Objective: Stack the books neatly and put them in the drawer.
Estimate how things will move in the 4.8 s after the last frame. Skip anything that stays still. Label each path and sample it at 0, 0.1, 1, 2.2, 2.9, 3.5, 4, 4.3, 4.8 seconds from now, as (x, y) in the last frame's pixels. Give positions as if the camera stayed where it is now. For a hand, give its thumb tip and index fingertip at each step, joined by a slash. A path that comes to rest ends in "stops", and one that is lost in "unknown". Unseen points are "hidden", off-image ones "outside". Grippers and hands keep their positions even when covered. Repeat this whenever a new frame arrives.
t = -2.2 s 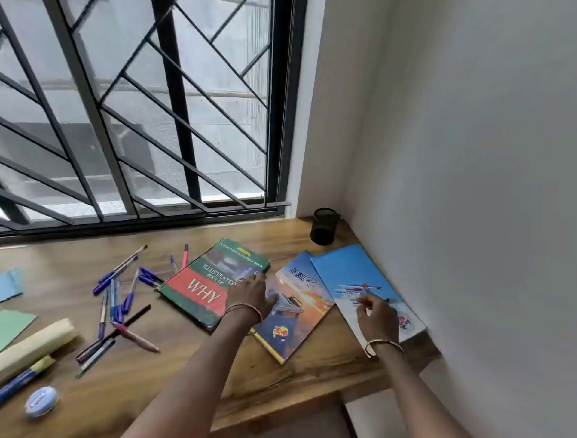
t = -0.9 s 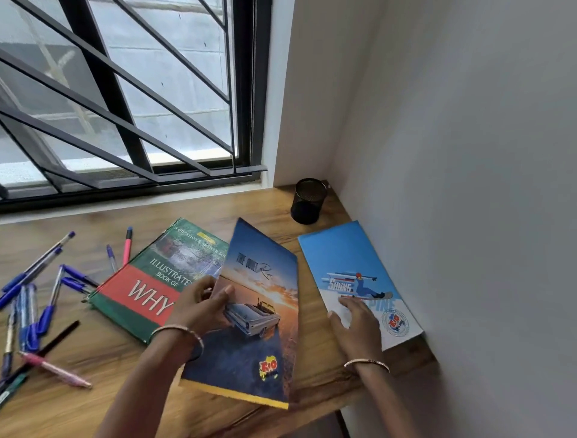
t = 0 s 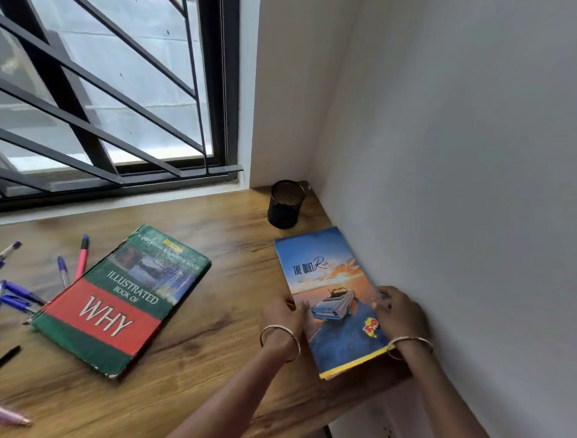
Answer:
notebook with car cover: (330, 300) (327, 298) (296, 307) (315, 374) stops
light blue skiing notebook: (361, 284) (365, 283) (334, 287) hidden hidden hidden hidden hidden hidden
green and red WHY book: (124, 298) (124, 298) (124, 298) (124, 298) (135, 298) (129, 297) (267, 301) (298, 303) (297, 303)
left hand: (308, 299)/(301, 309) (305, 297)/(297, 296) (270, 317)/(268, 313) (189, 313)/(186, 304) (107, 274)/(76, 282) (81, 270)/(69, 282) (220, 310)/(210, 314) (262, 319)/(254, 322) (266, 316)/(257, 317)
right hand: (376, 305)/(376, 291) (371, 300)/(373, 287) (318, 315)/(336, 292) (284, 309)/(282, 298) (151, 311)/(171, 300) (162, 308)/(168, 302) (296, 277)/(295, 282) (323, 280)/(329, 276) (317, 278)/(322, 276)

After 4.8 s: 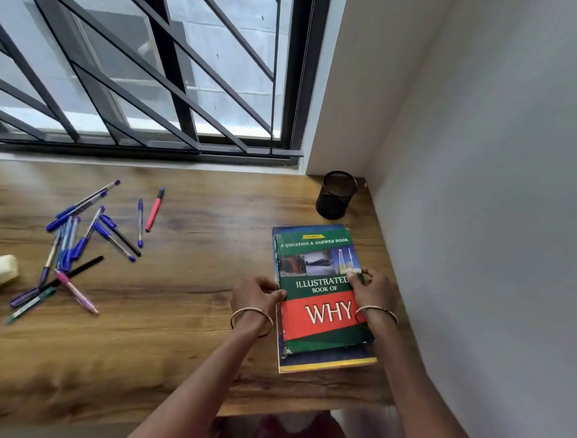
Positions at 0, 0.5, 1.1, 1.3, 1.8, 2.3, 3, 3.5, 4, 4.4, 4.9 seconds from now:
notebook with car cover: (325, 359) (325, 359) (325, 359) (325, 359) (325, 359) (325, 359) (325, 359) (325, 359) (318, 362) (322, 358) (315, 390)
green and red WHY book: (322, 289) (316, 289) (317, 288) (317, 288) (317, 288) (317, 288) (317, 288) (317, 288) (315, 290) (317, 288) (313, 314)
wooden drawer: hidden hidden hidden (186, 426) (223, 397) (223, 397) outside outside stops
left hand: (290, 292)/(281, 290) (283, 293)/(279, 288) (231, 391)/(236, 398) outside (139, 404)/(166, 392) (128, 413)/(167, 393) outside outside (276, 330)/(276, 334) (287, 307)/(281, 317) (290, 335)/(286, 329)
right hand: (348, 271)/(354, 272) (347, 292)/(351, 296) (304, 401)/(301, 399) outside (281, 408)/(264, 393) (270, 400)/(257, 393) outside outside (341, 315)/(360, 323) (343, 301)/(352, 314) (337, 340)/(342, 339)

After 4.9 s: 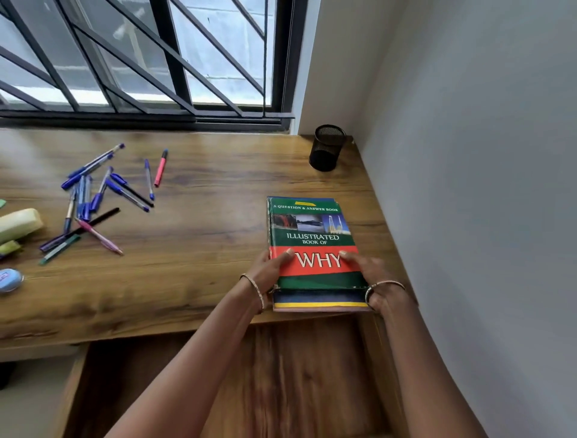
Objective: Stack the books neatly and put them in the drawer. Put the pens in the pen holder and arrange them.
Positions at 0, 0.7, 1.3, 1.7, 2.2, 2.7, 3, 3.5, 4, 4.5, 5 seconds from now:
notebook with car cover: (320, 299) outside (333, 419) (325, 411) (325, 425) (325, 425) (325, 425) hidden hidden hidden hidden
green and red WHY book: (314, 241) outside (323, 356) (324, 352) (327, 371) (309, 395) (309, 395) hidden hidden hidden hidden
wooden drawer: (239, 388) (239, 388) (239, 388) (239, 388) (239, 388) (237, 398) (238, 379) (240, 346) (245, 330) (210, 335) hidden
left hand: (296, 253)/(292, 254) outside (311, 372)/(305, 375) (310, 362)/(301, 355) (308, 385)/(292, 371) outside outside (204, 362)/(204, 331) (209, 317)/(209, 310) (176, 287)/(175, 288) (117, 206)/(119, 209)
right hand: (336, 255)/(340, 260) outside (346, 357)/(352, 350) (348, 370)/(357, 367) outside outside outside (287, 361)/(293, 317) (288, 332)/(282, 293) (238, 282)/(238, 281) (171, 195)/(172, 199)

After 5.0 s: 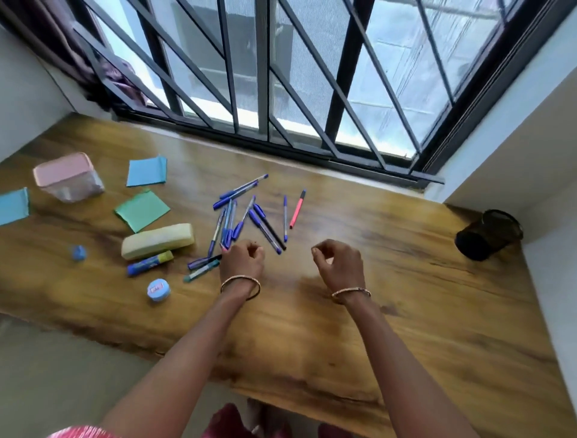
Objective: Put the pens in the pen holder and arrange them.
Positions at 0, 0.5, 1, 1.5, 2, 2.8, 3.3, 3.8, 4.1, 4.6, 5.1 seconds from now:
black mesh pen holder: (488, 235) (488, 235) (488, 235) (488, 235) (492, 234) (422, 260) (402, 267) stops
red pen with dark grip: (297, 210) (297, 210) (299, 210) (415, 200) (545, 214) (442, 245) (410, 266) stops
clear pen with blue cap: (264, 231) (270, 228) (275, 228) (371, 188) (508, 190) (430, 228) (417, 250) (420, 262) stops
black pen with blue cap: (270, 226) (270, 226) (270, 226) (270, 226) (270, 226) (270, 226) (270, 226) (270, 226) (277, 224) (291, 220) (410, 236)
slim clear pen with blue grip: (285, 219) (285, 219) (285, 219) (285, 219) (285, 219) (285, 219) (285, 219) (285, 219) (286, 218) (303, 223) (470, 244)
left hand: (262, 249)/(261, 251) (277, 216)/(265, 228) (285, 221)/(272, 226) (369, 190)/(367, 190) (508, 194)/(503, 192) (430, 236)/(426, 233) (408, 258)/(398, 250) (300, 228)/(294, 231) (281, 213)/(275, 225) (297, 210)/(291, 218) (418, 230)/(408, 227)
right hand: (315, 254)/(314, 257) (301, 210)/(303, 208) (299, 218)/(303, 218) (405, 205)/(411, 205) (538, 210)/(539, 215) (437, 242)/(441, 245) (407, 259)/(414, 260) (345, 223)/(345, 224) (288, 217)/(293, 222) (302, 225)/(308, 236) (447, 239)/(452, 241)

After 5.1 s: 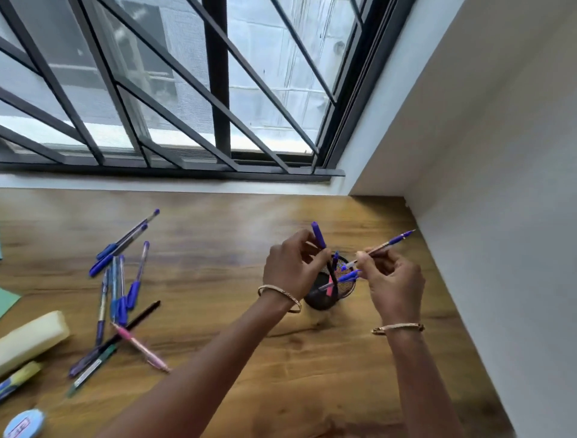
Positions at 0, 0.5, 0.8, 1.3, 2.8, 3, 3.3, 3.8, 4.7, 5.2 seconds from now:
pink pen: (142, 349) (142, 349) (142, 349) (132, 341) (377, 257) (365, 259) (359, 261) (334, 274) hidden hidden
black pen with purple cap: (115, 339) (115, 339) (115, 339) (134, 325) (282, 269) (313, 260) (327, 257) (316, 263) stops
light blue pen: (114, 289) (114, 289) (114, 289) (114, 289) (114, 289) (114, 289) (114, 289) (114, 289) (117, 280) (135, 286)
clear ballpoint with blue cap: (138, 275) (138, 275) (138, 275) (138, 275) (138, 275) (138, 275) (138, 275) (138, 275) (136, 281) (164, 293)
left hand: (331, 250)/(321, 248) (321, 264)/(309, 252) (216, 271)/(212, 270) (109, 330)/(100, 334) (285, 275)/(276, 258) (324, 271)/(314, 257) (331, 255)/(326, 244) (274, 268)/(263, 257) (123, 290)/(109, 293) (130, 293)/(120, 292)
right hand: (358, 252)/(363, 252) (347, 257)/(354, 253) (288, 253)/(291, 255) (131, 364)/(150, 345) (363, 262)/(366, 261) (353, 266)/(358, 262) (346, 267)/(354, 268) (335, 259)/(340, 255) (143, 272)/(133, 269) (176, 287)/(172, 283)

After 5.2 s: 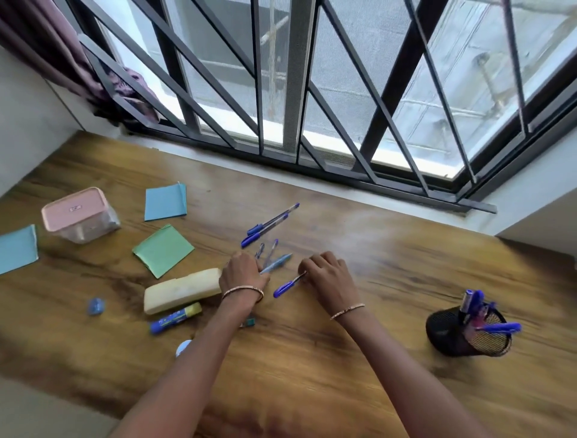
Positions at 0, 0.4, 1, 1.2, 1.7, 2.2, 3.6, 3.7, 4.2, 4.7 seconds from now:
light blue pen: (271, 266) (327, 254) (510, 310) (491, 313) (467, 310) stops
clear ballpoint with blue cap: (296, 281) (393, 260) outside (539, 327) hidden hidden hidden hidden hidden hidden
translucent pen with blue cap: (270, 252) (270, 252) (270, 252) (270, 252) (270, 252) (270, 252) (567, 336) (558, 338) (519, 336) hidden
beige pen with dark blue ends: (259, 253) (259, 253) (259, 253) (259, 253) (259, 253) (245, 265) (487, 311) (497, 314) (484, 313) hidden
left hand: (270, 272)/(261, 268) (333, 251)/(331, 243) (527, 320)/(521, 322) (501, 320)/(499, 325) (410, 292)/(407, 289) (240, 264)/(253, 260) (498, 314)/(490, 312) (507, 317)/(498, 315) (493, 328)/(484, 311) (310, 258)/(312, 255)
right hand: (306, 279)/(305, 275) (390, 272)/(394, 257) outside (522, 327)/(530, 333) (504, 310)/(505, 306) (293, 276)/(280, 263) (557, 331)/outside (550, 334)/(568, 338) (520, 335)/(539, 323) (377, 274)/(373, 269)

